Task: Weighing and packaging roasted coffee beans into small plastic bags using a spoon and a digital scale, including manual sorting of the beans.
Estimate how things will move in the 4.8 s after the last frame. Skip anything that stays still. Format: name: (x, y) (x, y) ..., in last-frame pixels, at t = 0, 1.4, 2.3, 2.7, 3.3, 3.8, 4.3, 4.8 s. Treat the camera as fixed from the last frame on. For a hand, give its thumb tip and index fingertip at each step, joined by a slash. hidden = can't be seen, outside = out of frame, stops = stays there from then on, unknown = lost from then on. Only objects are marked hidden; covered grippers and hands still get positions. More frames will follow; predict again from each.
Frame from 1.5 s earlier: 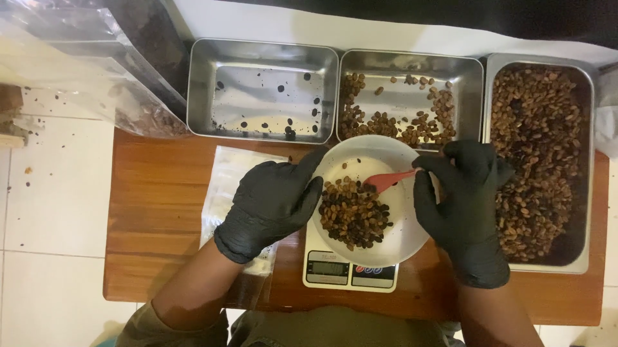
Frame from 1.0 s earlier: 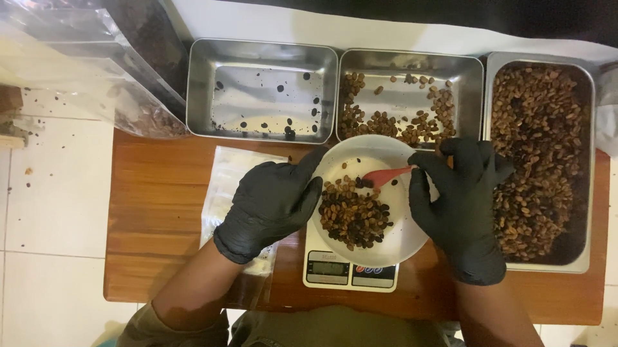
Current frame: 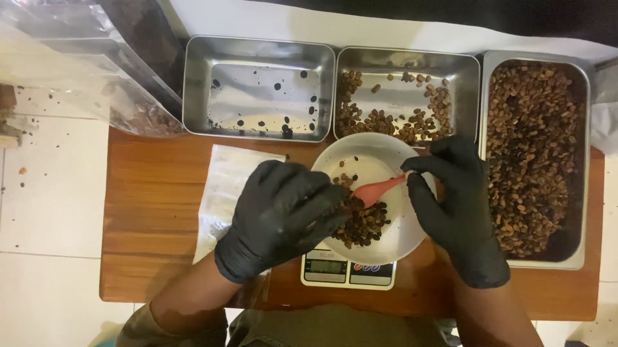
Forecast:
small red spoon: (378, 189) (396, 172) (373, 188) (394, 181) (376, 144) (366, 130) (403, 187) (378, 169)
left hand: (347, 210)/(347, 192) (325, 192)/(333, 194) (327, 195)/(334, 194) (338, 205)/(344, 194) (308, 170)/(294, 181) (313, 182)/(309, 144) (310, 182)/(322, 143) (318, 188)/(314, 175)
right hand: (415, 167)/(405, 167) (439, 166)/(436, 160) (411, 177)/(405, 171) (440, 174)/(432, 161) (425, 137)/(416, 132) (409, 140)/(403, 138) (426, 211)/(423, 206) (417, 180)/(411, 173)

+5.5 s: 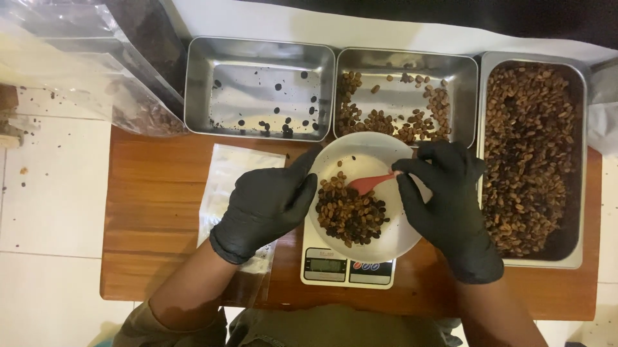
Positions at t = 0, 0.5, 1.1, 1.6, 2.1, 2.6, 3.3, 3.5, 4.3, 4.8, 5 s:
small red spoon: (370, 182) (369, 188) (379, 190) (370, 192) (368, 195) (371, 185) (372, 209) (371, 210) (366, 212) (356, 215) (350, 217)
left hand: (320, 180)/(319, 160) (317, 181)/(319, 157) (325, 188)/(329, 159) (345, 203)/(336, 203) (343, 206)/(333, 211) (322, 211)/(325, 203) (318, 176)/(321, 147) (313, 176)/(319, 147) (316, 180)/(320, 150) (316, 188)/(316, 151) (315, 192)/(316, 151)
right hand: (399, 169)/(395, 168) (392, 171)/(386, 171) (409, 166)/(402, 167) (398, 165)/(393, 174) (401, 163)/(390, 162) (403, 167)/(399, 170) (401, 195)/(393, 196) (400, 200)/(392, 196) (401, 191)/(393, 188) (385, 208)/(377, 203) (381, 210)/(372, 205)

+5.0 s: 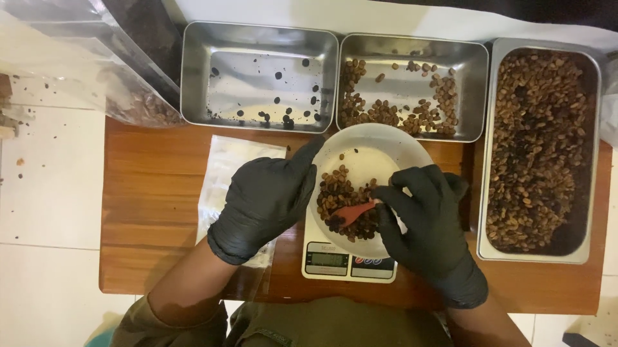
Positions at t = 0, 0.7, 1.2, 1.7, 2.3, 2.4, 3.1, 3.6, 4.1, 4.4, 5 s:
small red spoon: (353, 211) (354, 215) (346, 212) (342, 208) (355, 182) (353, 181) (341, 186) (338, 190) (344, 190) (346, 192) (343, 203)
left hand: (317, 185)/(319, 142) (318, 179)/(321, 145) (316, 184)/(325, 133) (323, 216)/(323, 140) (316, 192)/(323, 156) (313, 191)/(319, 160) (312, 190)/(316, 160) (316, 192)/(318, 151) (315, 194)/(317, 151) (321, 201)/(319, 144) (322, 222)/(320, 137)
right hand: (385, 204)/(377, 199) (385, 210)/(377, 200) (379, 208)/(371, 206) (369, 199)/(365, 194) (384, 179)/(380, 177) (381, 178)/(376, 174) (369, 188)/(364, 176) (365, 185)/(359, 179) (371, 182)/(367, 178) (375, 188)/(368, 179) (371, 202)/(361, 192)

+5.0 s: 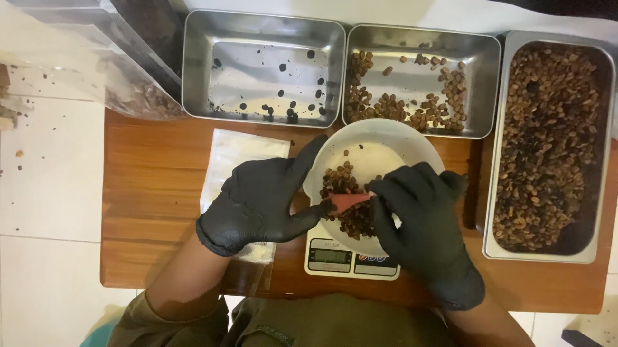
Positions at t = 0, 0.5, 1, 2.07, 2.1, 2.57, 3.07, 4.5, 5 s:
small red spoon: (348, 200) (353, 218) (361, 231) (362, 92) (366, 95) hidden hidden hidden hidden
left hand: (326, 220)/(325, 132) (333, 220)/(324, 127) (336, 228)/(327, 130) (318, 182)/(323, 131) (317, 182)/(323, 131) (321, 179)/(319, 158) (316, 175)/(324, 130) (320, 175)/(328, 127) (320, 174)/(330, 129)
right hand: (377, 199)/(366, 189) (387, 221)/(383, 227) (398, 232)/(395, 238) (409, 124)/(392, 111) (412, 125)/(397, 114) (520, 223)/(518, 220) (511, 215)/(510, 210) unknown

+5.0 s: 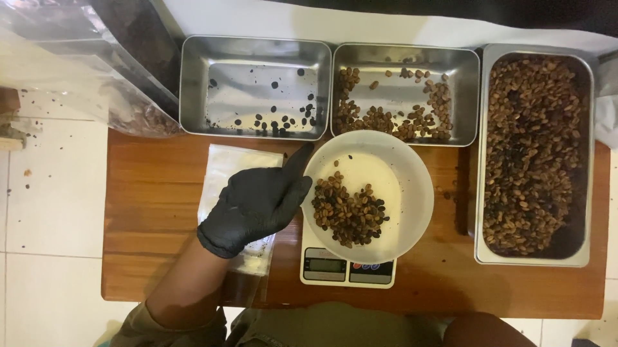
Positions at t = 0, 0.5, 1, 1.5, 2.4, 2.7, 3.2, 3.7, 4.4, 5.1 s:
small red spoon: hidden hidden (396, 180) (390, 192) (396, 200) (394, 199) (337, 97) (348, 173) (337, 187) (347, 188)
left hand: (307, 184)/(317, 142) (316, 189)/(313, 177) (305, 184)/(315, 143) (313, 192)/(316, 148) (311, 193)/(318, 148) (311, 193)/(316, 149) (309, 194)/(314, 167) (302, 190)/(317, 160) stops

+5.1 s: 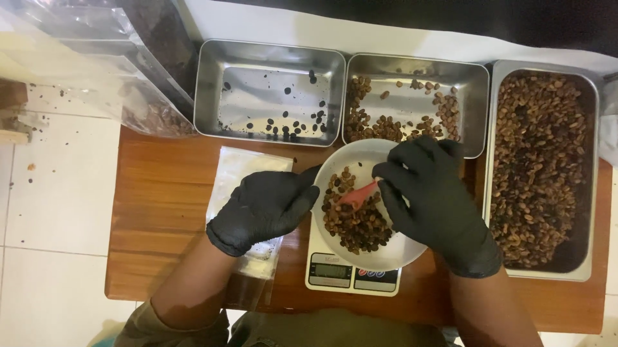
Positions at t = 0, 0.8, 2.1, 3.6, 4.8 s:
small red spoon: (359, 195) (372, 178) (366, 189) (393, 198) (388, 198)
left hand: (316, 193)/(330, 169) (338, 197)/(352, 181) (345, 216)/(341, 197) (313, 184)/(331, 148) (342, 215)/(353, 194)
right hand: (387, 183)/(381, 177) (412, 167)/(406, 170) (395, 180)/(392, 180) (421, 188)/(417, 181) (422, 186)/(416, 177)

